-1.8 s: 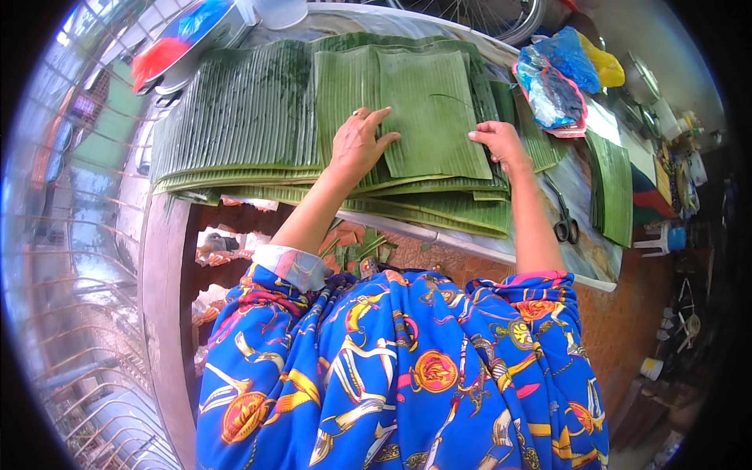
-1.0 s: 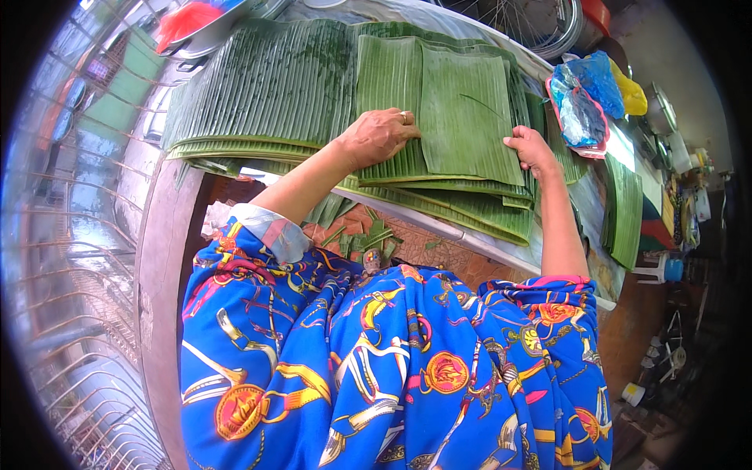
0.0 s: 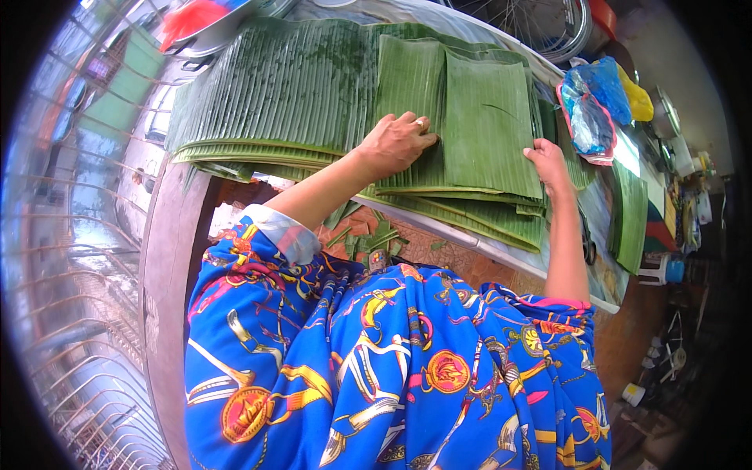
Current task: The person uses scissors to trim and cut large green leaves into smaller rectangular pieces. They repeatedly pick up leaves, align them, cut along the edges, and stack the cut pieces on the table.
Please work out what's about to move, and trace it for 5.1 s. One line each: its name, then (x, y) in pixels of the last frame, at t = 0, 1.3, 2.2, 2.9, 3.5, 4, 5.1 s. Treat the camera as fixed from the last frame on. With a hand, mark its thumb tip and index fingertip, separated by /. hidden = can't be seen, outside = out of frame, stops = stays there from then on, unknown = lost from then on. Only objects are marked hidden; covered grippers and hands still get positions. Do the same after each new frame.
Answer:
wide rectangular banana leaf pieces: (490, 126) (509, 145) (534, 162) (532, 160) (540, 166) (539, 176) (541, 189)
narrow banana leaf strip: (410, 96) (437, 100) (436, 97) (446, 98) stops
left hand: (419, 145)/(434, 138) (448, 159)/(453, 144) (459, 156)/(452, 124) (458, 180)/(470, 157) (454, 172)/(460, 155) (462, 175)/(473, 157) (455, 176)/(469, 157)
right hand: (524, 149)/(526, 145) (540, 176)/(539, 170) (554, 204)/(553, 196) (555, 187)/(554, 177) (553, 201)/(556, 193) (556, 199)/(552, 202) (554, 221)/(541, 229)

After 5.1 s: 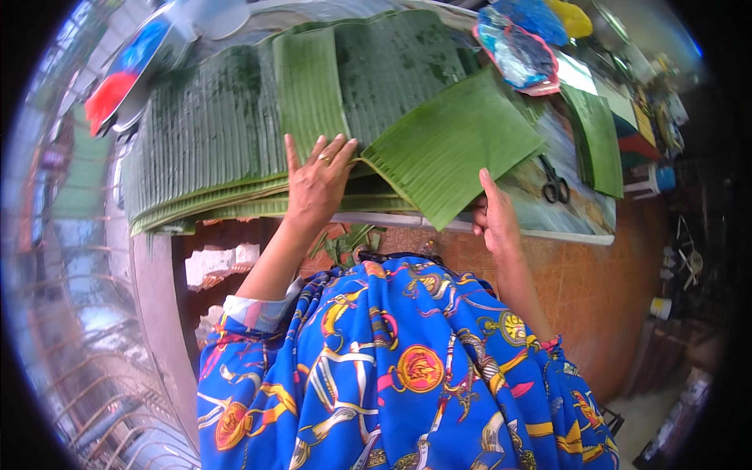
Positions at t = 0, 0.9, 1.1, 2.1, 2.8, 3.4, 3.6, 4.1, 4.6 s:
black scissors: (552, 182) (552, 182) (552, 182) (552, 182) (552, 182) (552, 182) (552, 182) (552, 182) (537, 177)
wide rectangular banana leaf pieces: (456, 143) (428, 128) (412, 117) (410, 111) (434, 129) (448, 116) (438, 128) (437, 128) (451, 123)
left hand: (348, 166)/(355, 142) (339, 168)/(344, 143) (344, 168)/(349, 142) (342, 168)/(345, 146) (338, 171)/(347, 147) (344, 171)/(351, 147) (344, 172)/(352, 148) (340, 172)/(347, 149) (331, 173)/(337, 148)
right hand: (482, 174)/(472, 186) (503, 139)/(485, 155) (493, 122)/(484, 140) (472, 98)/(473, 101) (497, 127)/(493, 128) (508, 113)/(506, 113) (499, 118)/(496, 118) (500, 115)/(501, 114) (540, 186)/(550, 171)

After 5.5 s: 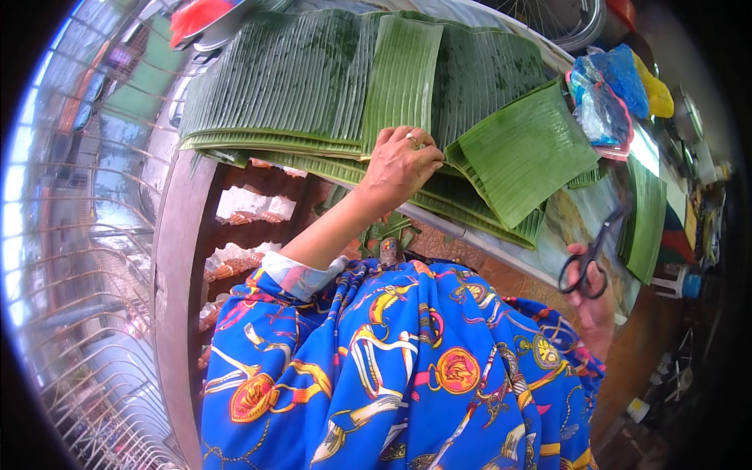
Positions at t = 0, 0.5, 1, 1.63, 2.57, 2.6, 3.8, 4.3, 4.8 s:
black scissors: (591, 256) (496, 252) (499, 244) (498, 231) (481, 232) (478, 231) (462, 204) (466, 210) (463, 216)
narrow banana leaf strip: (402, 82) (441, 81) (447, 82) (452, 84) (379, 84) (380, 85) (437, 79) (444, 84) (434, 84)
left hand: (437, 165)/(438, 158) (457, 168)/(459, 162) (463, 168)/(464, 162) (463, 171)/(467, 165) (380, 134)/(380, 142) (381, 135)/(381, 146) (439, 131)/(435, 134) (444, 133)/(441, 138) (431, 135)/(431, 141)
right hand: (596, 262)/(571, 251) (494, 258)/(476, 282) (501, 243)/(477, 272) (477, 239)/(481, 254) (478, 247)/(464, 263) (476, 248)/(461, 263) (464, 189)/(434, 229) (464, 202)/(443, 236) (443, 212)/(442, 239)

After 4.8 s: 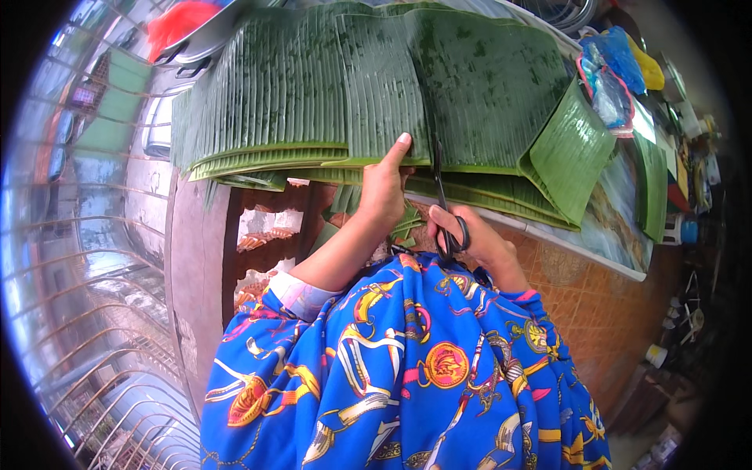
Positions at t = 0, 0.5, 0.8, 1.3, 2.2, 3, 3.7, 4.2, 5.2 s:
black scissors: (445, 211) (494, 139) (484, 139) (462, 154) (612, 211) (604, 213) stops
wide rectangular banana leaf pieces: (571, 153) (571, 153) (571, 153) (571, 153) (571, 153) (674, 245) (685, 256) (689, 313) (699, 214)
narrow banana leaf strip: (384, 89) (351, 58) (122, 48) (256, 260) hidden hidden hidden hidden hidden
broad banana leaf section: (488, 94) (488, 94) (488, 94) (488, 94) (475, 83) (495, 80) (570, 65) (601, 100) (611, 105)
left hand: (407, 138)/(409, 144) (312, 78)/(319, 82) (99, 84)/(108, 69) (197, 292)/(201, 282) (392, 134)/(369, 138) (395, 97)/(390, 97) unknown
right hand: (428, 210)/(433, 237) (472, 128)/(462, 141) (452, 134)/(457, 140) (441, 168)/(464, 149) (601, 189)/(611, 191) (664, 263)/(668, 260) (686, 294)/(693, 289) (686, 369)/(689, 370) (716, 267)/(717, 257)

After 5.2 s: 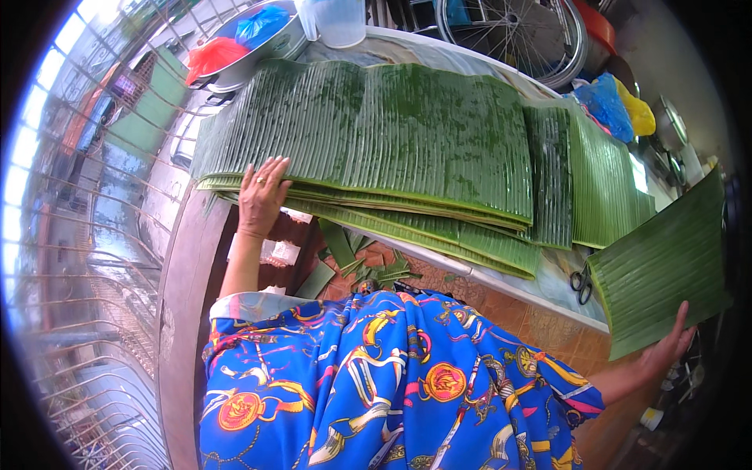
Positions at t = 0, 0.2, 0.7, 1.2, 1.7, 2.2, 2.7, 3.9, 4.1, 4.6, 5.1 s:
wide rectangular banana leaf pieces: (662, 268) (664, 260) (662, 272) (663, 319) (654, 332) (645, 303) (642, 290) (529, 157) (468, 176) (452, 157) (452, 157)
long banana leaf: (364, 132) (366, 128) (358, 123) (522, 129) (504, 164) (452, 145) (440, 136) (442, 110) (442, 110) (506, 154) (506, 144)
left hand: (287, 182)/(288, 159) (229, 168)/(230, 144) (158, 106)/(155, 91) (634, 166)/(647, 135) (463, 213)/(494, 176) (360, 191)/(375, 156) (459, 147)/(445, 128) (423, 92)/(474, 131) (435, 158)/(419, 142) (493, 190)/(509, 185) (487, 182)/(508, 185)
right hand: (687, 306)/(691, 298) (690, 298)/(695, 290) (685, 312)/(690, 307) (682, 356)/(687, 351) (666, 367)/(668, 367) (660, 340)/(667, 335) (659, 324)/(667, 315) (552, 158)/(559, 153) (544, 175)/(564, 167) (571, 204)/(572, 206) (565, 209)/(563, 203)

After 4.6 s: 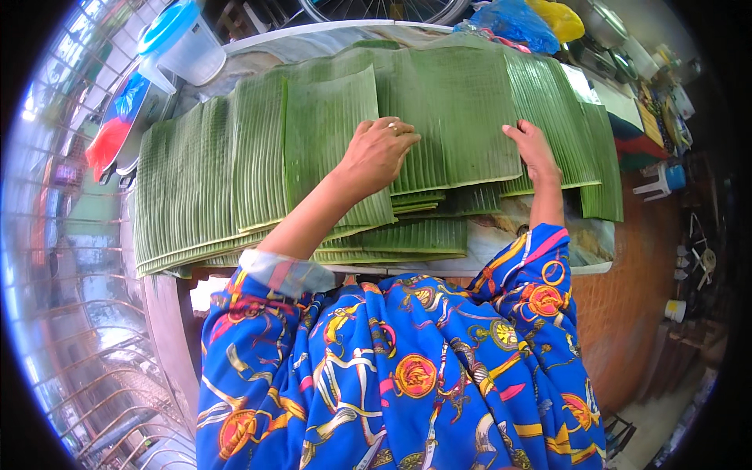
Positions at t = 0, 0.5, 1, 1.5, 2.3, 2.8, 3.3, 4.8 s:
black scissors: (523, 231) (523, 231) (523, 231) (523, 231) (523, 231) (523, 231) (515, 232) (438, 239)
small rectangular banana leaf piece: hidden (464, 122) (476, 125) (511, 191) (501, 226) (505, 178) stops
left hand: (401, 150)/(417, 137) (396, 140)/(420, 134) (404, 148)/(420, 135) (404, 143)/(419, 129) (399, 143)/(408, 126) (407, 206)/(422, 160) (383, 200)/(405, 166) (426, 169)/(429, 145)
right hand: (501, 127)/(505, 127) (496, 134)/(493, 128) (506, 156)/(506, 137) (518, 212)/(525, 200) (499, 242)/(503, 234) (531, 206)/(530, 202) (512, 247)/(524, 240) (436, 233)/(426, 243)

